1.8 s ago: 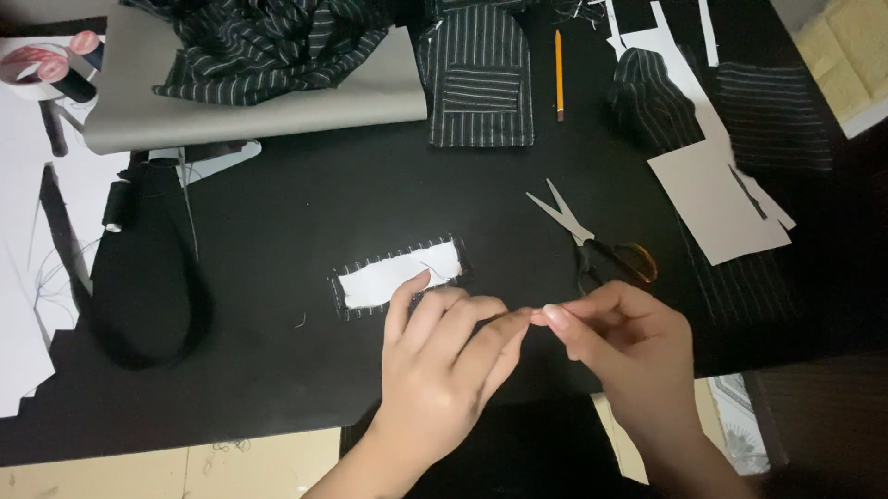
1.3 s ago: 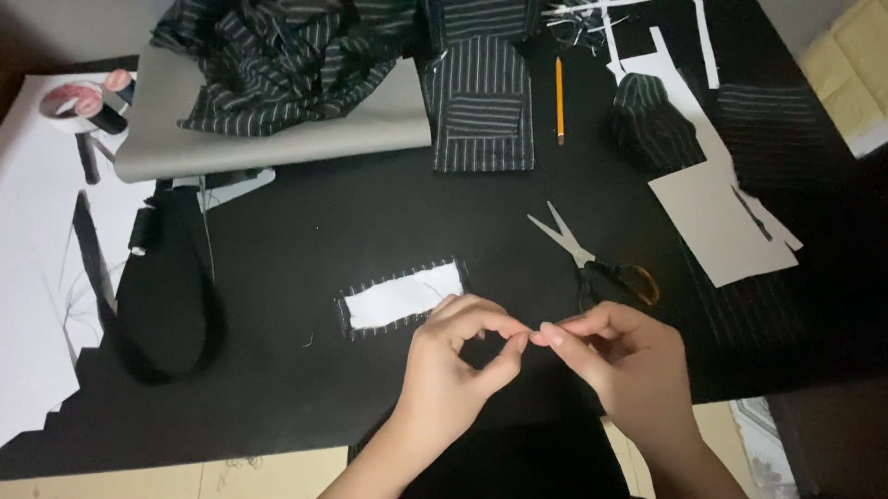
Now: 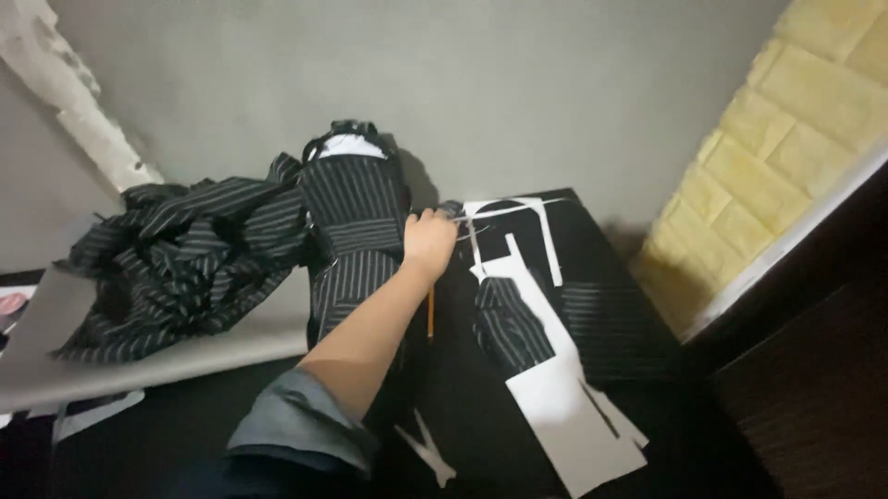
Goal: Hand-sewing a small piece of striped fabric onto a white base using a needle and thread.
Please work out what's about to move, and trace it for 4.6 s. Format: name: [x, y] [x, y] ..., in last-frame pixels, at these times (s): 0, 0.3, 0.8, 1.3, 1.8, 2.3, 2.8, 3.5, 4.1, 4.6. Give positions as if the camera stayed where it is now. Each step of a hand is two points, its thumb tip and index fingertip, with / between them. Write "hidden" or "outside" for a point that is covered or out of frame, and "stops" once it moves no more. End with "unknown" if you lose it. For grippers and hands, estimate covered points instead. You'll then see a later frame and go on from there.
small striped fabric piece with white backing: outside outside outside outside outside outside outside [277, 468] stops
sewing needle: hidden hidden hidden outside [145, 483] [141, 493] stops
left hand: [445, 234]/[446, 236] [454, 231]/[454, 223] outside outside outside outside outside [269, 480]/[271, 448] [259, 491]/[260, 462] [259, 483]/[259, 454]
right hand: [549, 464]/[548, 466] [536, 489]/[528, 491] outside outside outside outside outside [303, 460]/[301, 451] [284, 478]/[286, 472] [279, 462]/[276, 453]

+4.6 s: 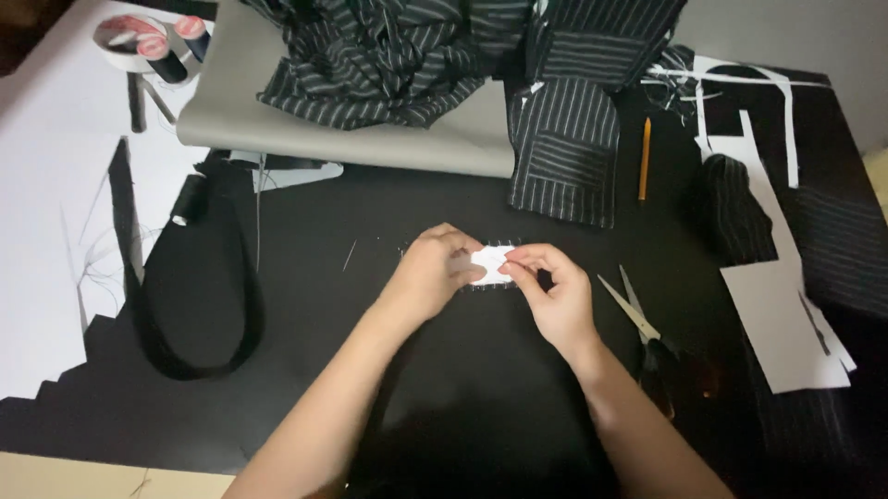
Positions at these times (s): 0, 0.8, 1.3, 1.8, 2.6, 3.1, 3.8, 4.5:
left hand: [480, 278]/[478, 252] [515, 240]/[514, 231] [513, 235]/[512, 231] [514, 242]/[512, 236] [518, 255]/[515, 249] [521, 267]/[521, 267] [519, 262]/[521, 256] [533, 252]/[532, 249]
right hand: [506, 265]/[507, 255] [521, 249]/[530, 240] [519, 249]/[526, 240] [517, 251]/[526, 243] [527, 244]/[526, 238] [532, 252]/[536, 254] [550, 241]/[544, 251] [552, 241]/[541, 248]

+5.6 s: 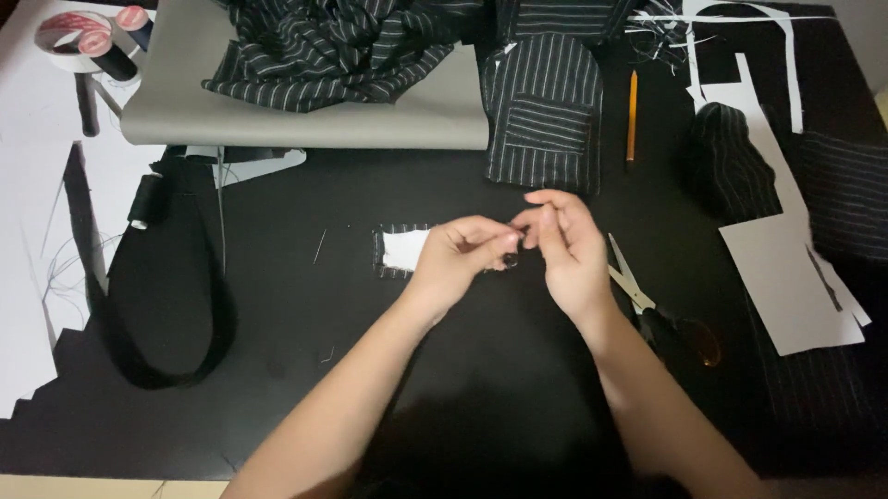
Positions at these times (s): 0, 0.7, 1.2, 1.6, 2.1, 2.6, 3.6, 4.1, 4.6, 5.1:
small striped fabric piece with white backing: [437, 251] [437, 251] [437, 251] [437, 251] [437, 251] [411, 248] [421, 251] [434, 245] stops
scissors with black and orange handles: [644, 302] [644, 302] [644, 302] [644, 302] [644, 302] [644, 302] [644, 302] [650, 320] [504, 312] [561, 242]
left hand: [520, 238]/[519, 235] [490, 217]/[488, 214] [504, 230]/[502, 236] [495, 223]/[500, 235] [499, 226]/[500, 237] [474, 206]/[482, 224] [473, 209]/[482, 216] [437, 190]/[449, 196] [435, 185]/[449, 194] [431, 182]/[446, 195]
right hand: [547, 209]/[530, 200] [498, 252]/[503, 214] [510, 237]/[518, 196] [497, 249]/[507, 237] [498, 239]/[504, 237] [532, 235]/[534, 236] [633, 312]/[646, 301] [664, 373]/[698, 353] [531, 321]/[506, 384] [575, 250]/[545, 296]

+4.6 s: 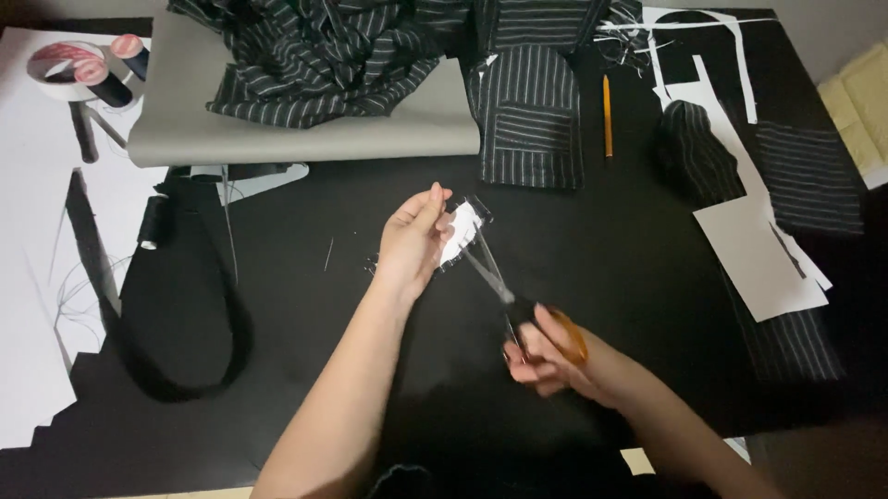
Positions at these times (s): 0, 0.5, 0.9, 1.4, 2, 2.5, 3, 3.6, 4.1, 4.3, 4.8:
small striped fabric piece with white backing: [438, 243] [440, 245] [432, 250] [432, 250] [432, 250] [441, 239] [430, 260] [394, 231] [420, 210] [412, 197] [376, 177]
scissors with black and orange handles: [508, 299] [555, 232] [593, 274] stops
left hand: [437, 187]/[450, 195] [434, 184]/[448, 196] [476, 199]/[487, 208] [522, 241]/[524, 224] [416, 272]/[417, 266] [401, 276]/[397, 255] [410, 273]/[417, 268] [387, 447]/[356, 402] [340, 305]/[331, 297] [341, 268]/[321, 265] [330, 262]/[322, 264]
right hand: [535, 305]/[517, 364] [569, 236]/[545, 282] [605, 309]/[640, 287] [527, 273]/[531, 270] [553, 265]/[558, 254] [483, 226]/[487, 199] [458, 258]/[439, 236] [430, 236]/[390, 223] [442, 218]/[419, 208] [432, 211]/[415, 202] [403, 188]/[382, 176]

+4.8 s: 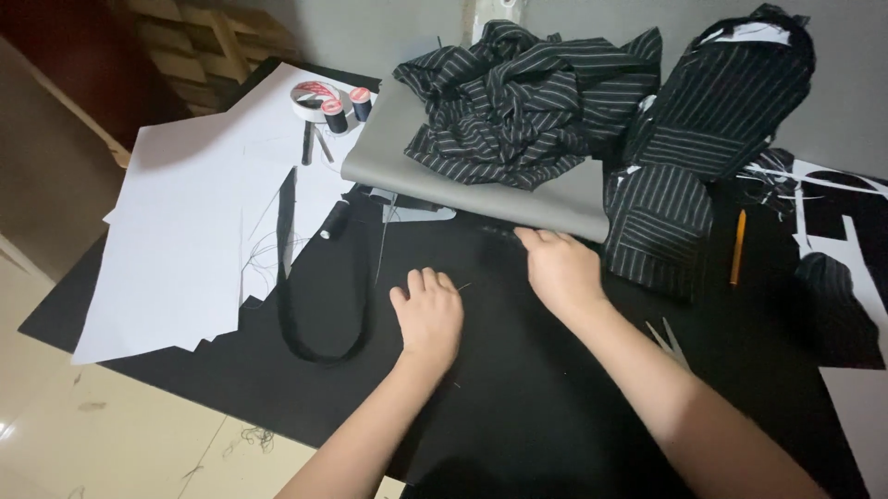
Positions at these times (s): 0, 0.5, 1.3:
small striped fabric piece with white backing: [513, 233] [451, 259] [440, 427]
left hand: [447, 289]/[439, 289] [371, 365]/[375, 378] [321, 416]/[329, 422]
right hand: [532, 248]/[518, 233] [480, 258]/[453, 249] [437, 457]/[427, 470]

